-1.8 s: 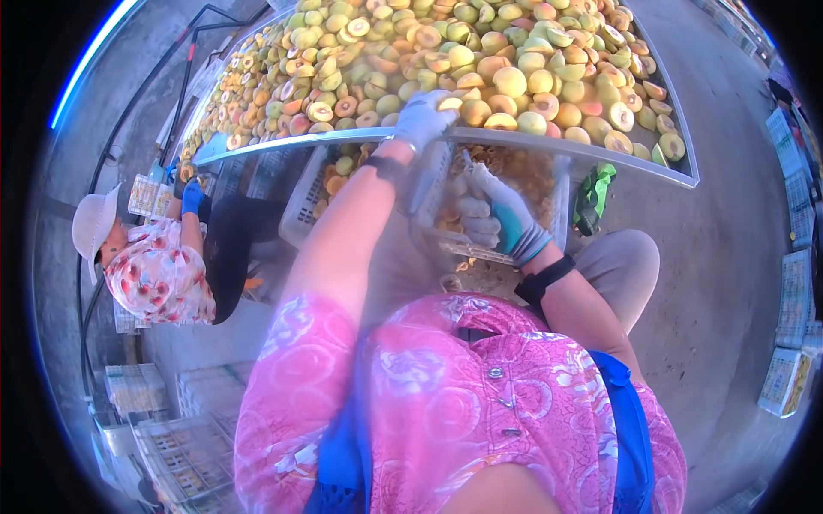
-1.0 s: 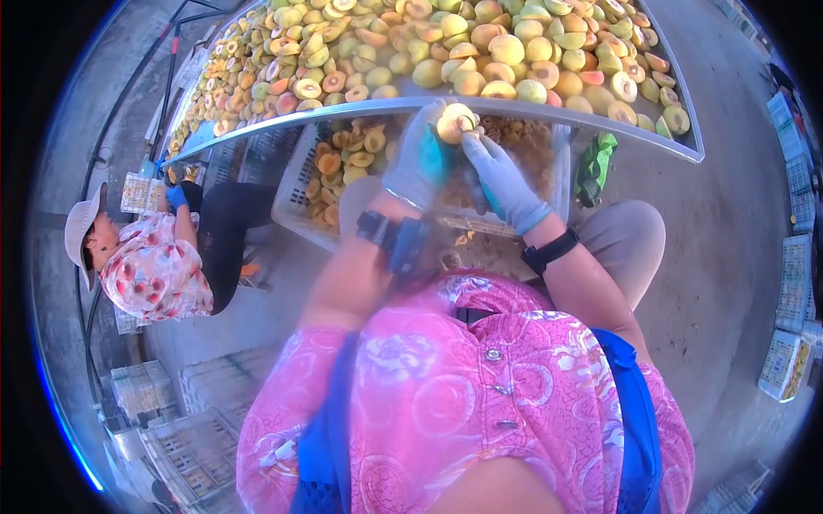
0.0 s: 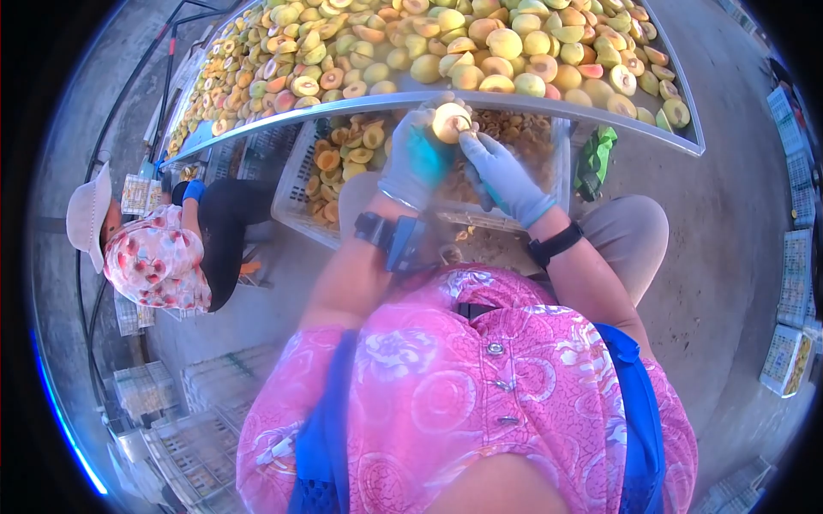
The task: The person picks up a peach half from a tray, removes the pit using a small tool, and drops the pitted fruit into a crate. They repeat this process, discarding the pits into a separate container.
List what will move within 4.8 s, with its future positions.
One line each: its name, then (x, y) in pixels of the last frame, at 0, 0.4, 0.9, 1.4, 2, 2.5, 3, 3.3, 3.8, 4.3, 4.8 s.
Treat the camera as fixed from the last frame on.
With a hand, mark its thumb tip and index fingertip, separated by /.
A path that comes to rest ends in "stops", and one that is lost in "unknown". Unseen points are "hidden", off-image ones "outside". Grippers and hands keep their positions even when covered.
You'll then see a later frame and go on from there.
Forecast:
small metal pitting tool: (464, 132) (465, 128) (461, 127) (463, 128) (453, 138) hidden hidden hidden (454, 144) (473, 130) (473, 116)
yellow peach half: (451, 122) (453, 121) (452, 118) (457, 119) (448, 126) (457, 130) (449, 141) (455, 151) (387, 137) hidden hidden
left hand: (429, 118)/(453, 100) (430, 118)/(452, 98) (434, 100)/(447, 92) (439, 101)/(454, 92) (426, 84)/(456, 99) (441, 92)/(463, 113) (436, 96)/(464, 126) (454, 107)/(469, 137) (357, 111)/(379, 110) (432, 78)/(419, 52) (417, 58)/(412, 54)
right hand: (466, 137)/(458, 154) (465, 134)/(452, 151) (463, 134)/(447, 149) (466, 133)/(450, 147) (460, 141)/(449, 167) (456, 149)/(442, 172) (461, 159)/(454, 185) (453, 165)/(449, 193) (468, 149)/(458, 176) (484, 131)/(465, 151) (479, 124)/(462, 143)

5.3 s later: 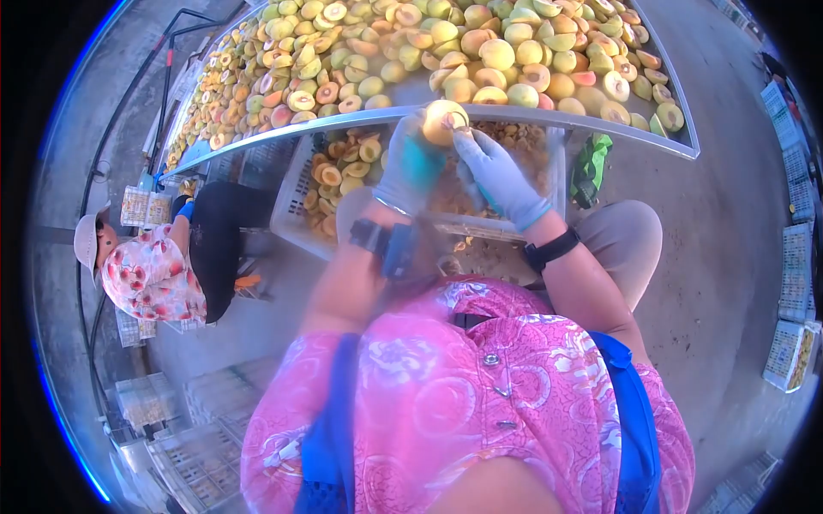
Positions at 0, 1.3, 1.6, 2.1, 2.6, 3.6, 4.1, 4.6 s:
small metal pitting tool: (454, 126) (429, 162) (413, 168) hidden hidden (436, 135) (473, 159) (463, 161)
yellow peach half: (444, 122) (425, 148) (409, 154) (407, 146) (409, 154) (366, 148) hidden hidden
left hand: (443, 123)/(446, 114) (392, 122)/(428, 126) (378, 117)/(419, 130) (373, 119)/(412, 125) (378, 111)/(424, 135) (340, 134)/(362, 125) (421, 66)/(413, 67) (420, 74)/(428, 72)
right hand: (459, 135)/(448, 150) (430, 165)/(429, 192) (417, 170)/(415, 199) (416, 161)/(412, 187) (407, 169)/(407, 201) (449, 142)/(436, 163) (471, 157)/(481, 180) (459, 159)/(458, 177)

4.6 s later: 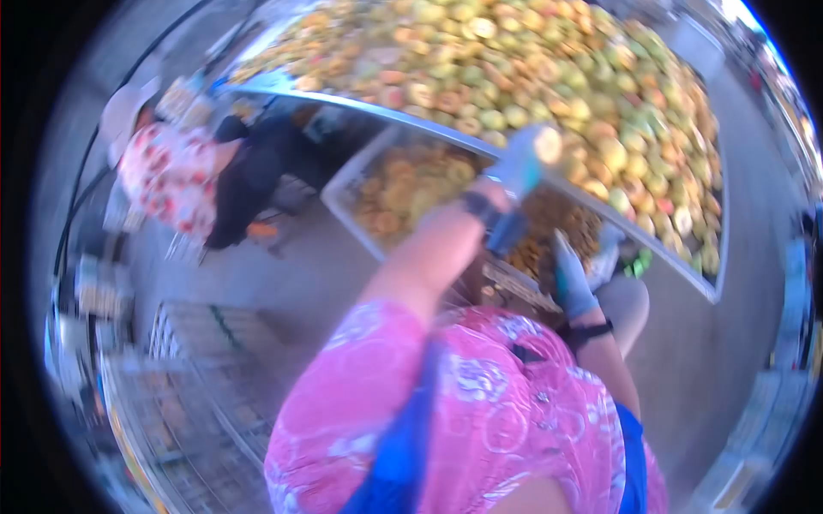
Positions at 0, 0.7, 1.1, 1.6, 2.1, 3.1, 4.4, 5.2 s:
small metal pitting tool: (559, 238) (552, 205) (551, 211) (538, 224) (538, 228) (572, 231) (544, 206) hidden
yellow peach half: (547, 144) (548, 195) (549, 200) (544, 212) (540, 217) hidden hidden hidden
yellow peach half: hidden hidden hidden hidden hidden (572, 167) (545, 195) (550, 219)
left hand: (555, 144)/(560, 144) (539, 174)/(560, 176) (541, 175)/(562, 186) (541, 169)/(558, 209) (535, 176)/(554, 212) (584, 165)/(564, 143) (528, 164)/(554, 180) (553, 177)/(559, 219)
right hand: (557, 234)/(549, 248) (556, 212)/(543, 217) (550, 223)/(535, 225) (548, 230)/(532, 245) (550, 238)/(536, 258) (576, 229)/(561, 248) (547, 219)/(535, 227) (552, 237)/(537, 256)

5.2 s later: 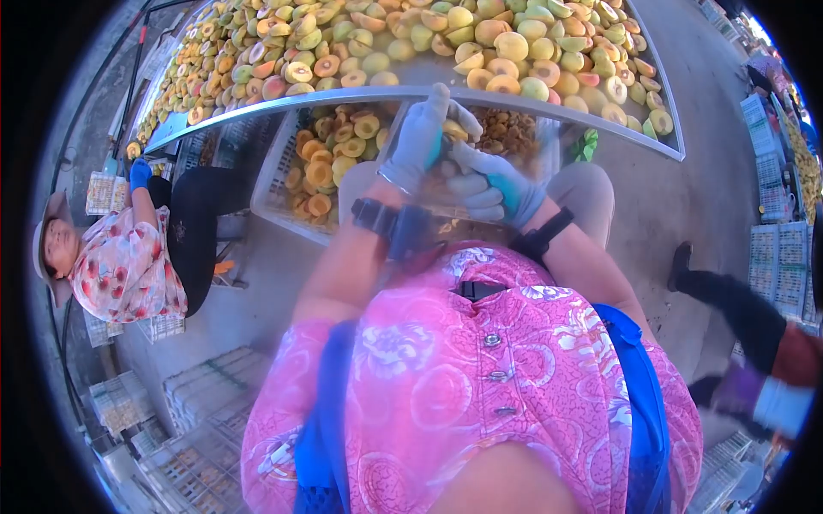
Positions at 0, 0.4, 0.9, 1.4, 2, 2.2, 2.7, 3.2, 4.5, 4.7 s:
yellow peach half: (454, 130) (384, 112) hidden hidden hidden hidden hidden hidden hidden hidden
yellow peach half: hidden hidden hidden hidden (436, 57) (449, 55) (461, 80) (460, 88) (463, 131) (458, 137)
left hand: (436, 85)/(467, 126) (350, 84)/(385, 84) (466, 47)/(448, 38) (464, 57)/(445, 45) (412, 50)/(437, 52) (428, 46)/(450, 40) (454, 71)/(466, 55) (473, 87)/(467, 71) (453, 84)/(475, 123) (451, 90)/(475, 131)
right hand: (464, 147)/(454, 173) (487, 139)/(481, 165) (469, 142)/(462, 163) (467, 150)/(456, 164) (492, 145)/(492, 151) (499, 111)/(488, 127) (478, 101)/(466, 112) (471, 113)/(459, 124) (462, 139)/(450, 160) (463, 152)/(454, 183)

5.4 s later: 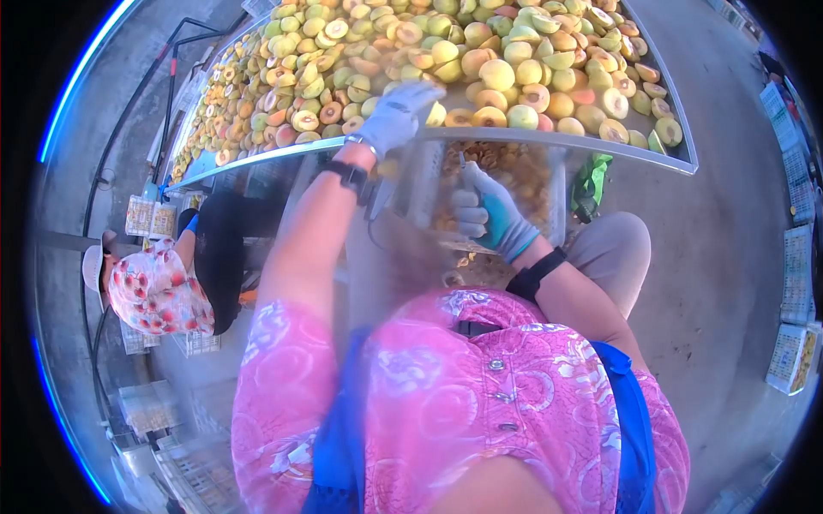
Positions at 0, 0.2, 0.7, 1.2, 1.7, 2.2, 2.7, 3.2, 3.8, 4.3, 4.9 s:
small metal pitting tool: (463, 159) (470, 159) (465, 157) (470, 162) (467, 175) (450, 193) (442, 183) (436, 175) hidden hidden hidden
yellow peach half: (433, 114) (438, 118) (424, 122) (459, 157) (461, 162) (456, 175) (370, 170) hidden hidden hidden hidden
left hand: (416, 111)/(436, 93) (428, 115)/(454, 108) (424, 122)/(428, 109) (434, 135)/(463, 133) (444, 136)/(470, 141) (430, 144)/(466, 162) (342, 155)/(366, 149) (402, 172)/(391, 165) (408, 186)/(412, 155) (410, 186)/(411, 165) (353, 164)/(346, 152)
right hand: (473, 164)/(463, 183) (479, 166)/(469, 183) (471, 168)/(457, 182) (473, 174)/(461, 174) (471, 182)/(458, 198) (466, 190)/(459, 216) (463, 186)/(452, 210) (457, 178)/(440, 198) (462, 177)/(445, 197) (459, 183)/(444, 204) (461, 188)/(449, 207)

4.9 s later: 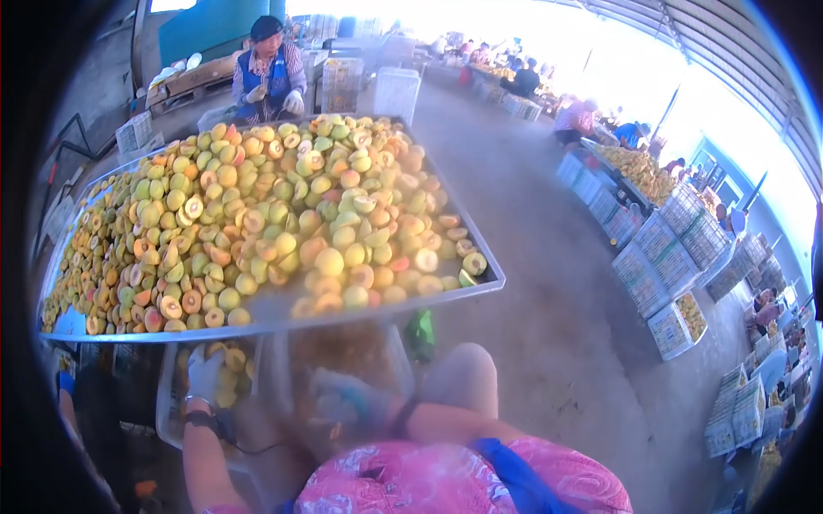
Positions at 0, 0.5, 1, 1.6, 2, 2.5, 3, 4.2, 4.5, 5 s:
small metal pitting tool: hidden (323, 363) (336, 346) (338, 336) (339, 339) (338, 351) (337, 367) (341, 342) (344, 340) (346, 337)
yellow peach half: (304, 308) (304, 308) (307, 298) (323, 330) (330, 336) (332, 342) (337, 354) hidden hidden hidden
yellow peach half: (328, 303) (328, 303) (328, 303) (328, 303) (328, 303) (328, 303) (328, 303) (330, 294) (324, 306) (339, 332)
left hand: (220, 354)/(211, 342) (273, 322)/(259, 304) (311, 311)/(300, 289) (300, 317)/(327, 311) (316, 323)/(331, 317) (310, 314)/(337, 326) (320, 325)/(341, 349) (332, 299)/(323, 282) (317, 305)/(317, 295) (322, 321)/(339, 318)
right hand: (322, 367)/(317, 385) (334, 362)/(328, 383) (346, 349)/(340, 373) (345, 346)/(338, 357) (345, 345)/(337, 357) (344, 356)/(340, 372) (347, 363)/(344, 387) (354, 345)/(349, 366) (354, 344)/(348, 366) (352, 344)/(341, 353)

